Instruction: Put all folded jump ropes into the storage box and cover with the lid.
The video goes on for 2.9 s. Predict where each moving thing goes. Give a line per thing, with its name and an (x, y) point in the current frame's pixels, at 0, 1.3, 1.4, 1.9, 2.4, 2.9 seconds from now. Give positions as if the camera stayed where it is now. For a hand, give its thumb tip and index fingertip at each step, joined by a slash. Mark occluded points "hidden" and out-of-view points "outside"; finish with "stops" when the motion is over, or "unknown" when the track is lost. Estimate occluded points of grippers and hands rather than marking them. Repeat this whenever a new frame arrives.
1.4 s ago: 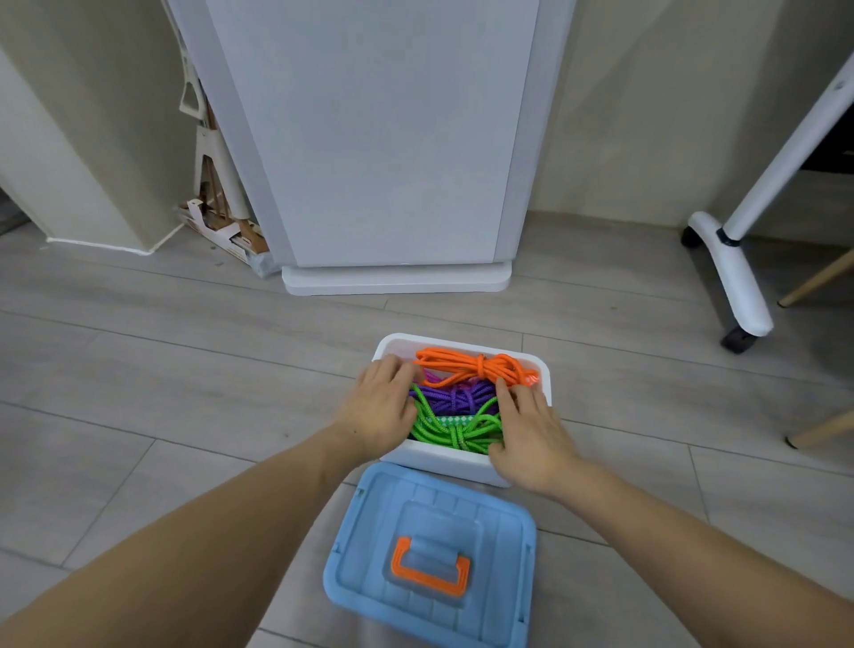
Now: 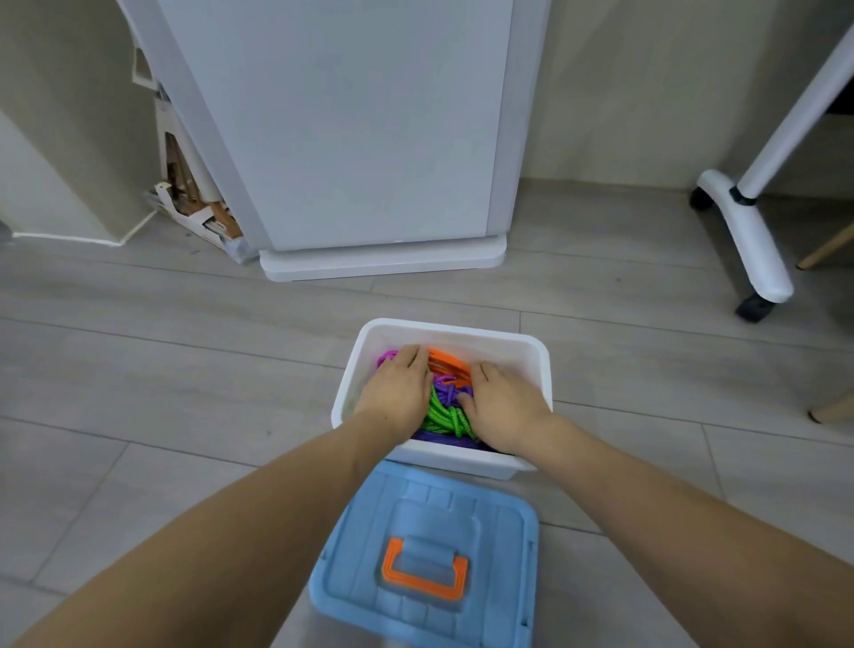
blue lid with orange handle: (427, 556) (429, 560) (428, 562) (428, 559) (436, 402) (445, 390)
left hand: (428, 370)/(423, 347) (333, 550)/(323, 535) (332, 553)/(324, 541) (316, 557)/(309, 550) (324, 414)/(321, 389) (345, 396)/(344, 372)
right hand: (461, 391)/(477, 371) (520, 572)/(535, 550) (517, 584)/(529, 564) (531, 596)/(551, 550) (540, 429)/(557, 391) (545, 406)/(549, 392)

